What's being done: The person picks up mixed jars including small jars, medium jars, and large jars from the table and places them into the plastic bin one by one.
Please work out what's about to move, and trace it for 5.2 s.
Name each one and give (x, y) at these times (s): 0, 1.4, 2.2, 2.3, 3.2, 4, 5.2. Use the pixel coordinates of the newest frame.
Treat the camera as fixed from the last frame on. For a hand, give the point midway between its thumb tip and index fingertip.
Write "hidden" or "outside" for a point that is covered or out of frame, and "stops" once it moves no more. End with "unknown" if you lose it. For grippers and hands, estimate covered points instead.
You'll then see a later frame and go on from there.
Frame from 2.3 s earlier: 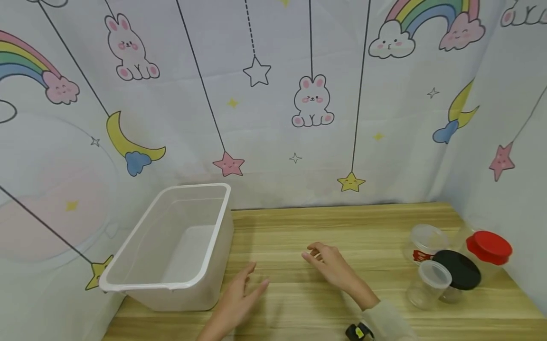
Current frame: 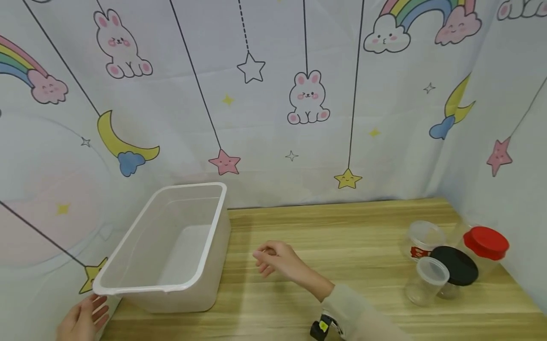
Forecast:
left hand: (94, 292) (110, 250) (115, 250) (116, 251) (115, 251) (116, 251) (121, 251)
right hand: (250, 251) (219, 250) (207, 253) (205, 254) (199, 252) (201, 252) (206, 253)

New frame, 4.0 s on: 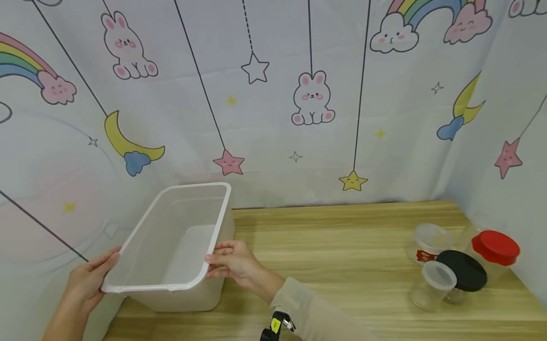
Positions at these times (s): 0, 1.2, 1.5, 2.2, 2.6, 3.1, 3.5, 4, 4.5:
white plastic bin: (175, 247) (179, 248) (180, 248) (183, 248) (184, 249) (186, 248) (187, 248) (189, 249) (191, 250)
left hand: (121, 249) (126, 250) (127, 250) (129, 251) (131, 251) (133, 251) (134, 252) stops
right hand: (204, 252) (209, 253) (210, 253) (213, 254) (214, 254) (217, 255) (219, 256) (222, 256) (225, 256)

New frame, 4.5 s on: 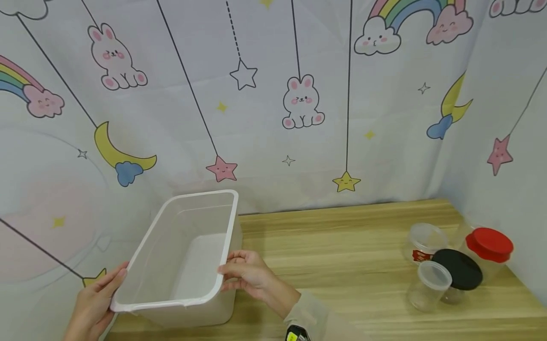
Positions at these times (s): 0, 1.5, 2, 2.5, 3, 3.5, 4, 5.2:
white plastic bin: (184, 259) (189, 259) (190, 259) (191, 259) (193, 259) (195, 259) (197, 259) (201, 260)
left hand: (128, 265) (134, 263) (135, 264) (136, 264) (138, 263) (139, 264) (141, 265) (145, 262)
right hand: (217, 264) (224, 264) (225, 264) (227, 264) (228, 264) (232, 264) (233, 264) (238, 266)

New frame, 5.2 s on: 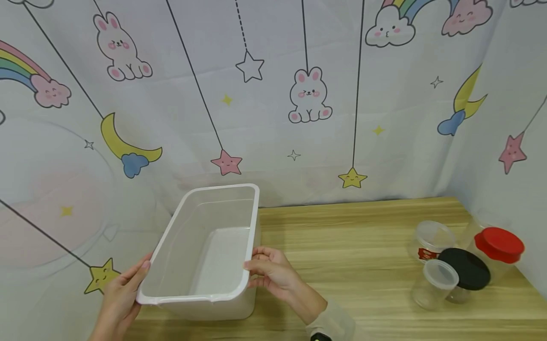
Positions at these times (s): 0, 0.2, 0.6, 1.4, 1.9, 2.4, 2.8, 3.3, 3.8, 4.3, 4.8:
white plastic bin: (205, 253) (206, 252) (207, 252) (210, 253) (211, 253) (212, 252) (214, 253) (216, 253) (217, 253) (220, 253) (222, 252)
left hand: (151, 254) (152, 253) (153, 253) (156, 254) (157, 254) (158, 254) (160, 254) (161, 255) (163, 254) stops
right hand: (242, 260) (242, 260) (243, 260) (247, 261) (248, 261) (250, 261) (251, 261) (253, 261) (256, 261) stops

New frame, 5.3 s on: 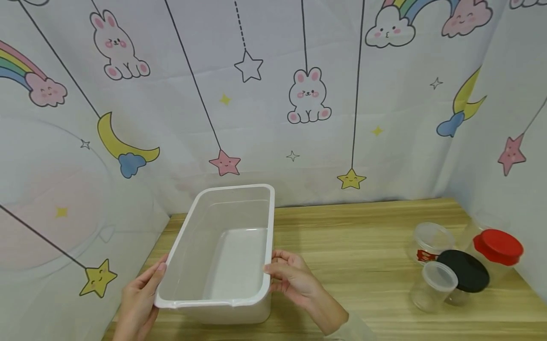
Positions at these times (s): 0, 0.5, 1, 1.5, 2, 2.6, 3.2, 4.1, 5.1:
white plastic bin: (221, 254) (222, 254) (224, 254) (226, 254) (227, 254) (230, 254) (233, 254) (237, 253) (242, 253)
left hand: (165, 256) (166, 255) (167, 256) (169, 255) (171, 254) (174, 255) (176, 255) (180, 255) (185, 254)
right hand: (261, 262) (262, 261) (264, 262) (266, 261) (268, 261) (271, 260) (274, 261) (278, 260) (283, 261)

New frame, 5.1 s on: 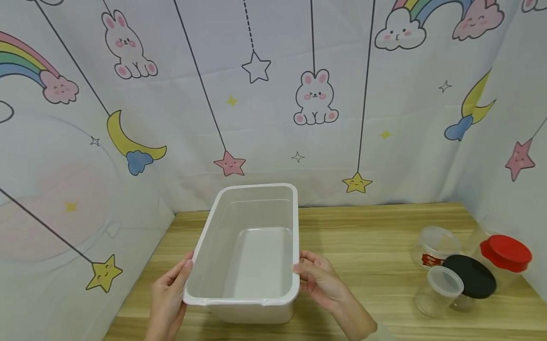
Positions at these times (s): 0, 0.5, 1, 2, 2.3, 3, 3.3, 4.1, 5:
white plastic bin: (247, 253) (249, 253) (251, 253) (259, 254) (261, 255) (266, 255) (268, 255) (274, 255) (278, 256)
left hand: (190, 252) (193, 253) (196, 253) (200, 255) (202, 254) (206, 254) (207, 254) (213, 255) (217, 256)
right hand: (288, 261) (290, 262) (292, 261) (300, 262) (302, 262) (307, 263) (309, 263) (315, 263) (320, 264)

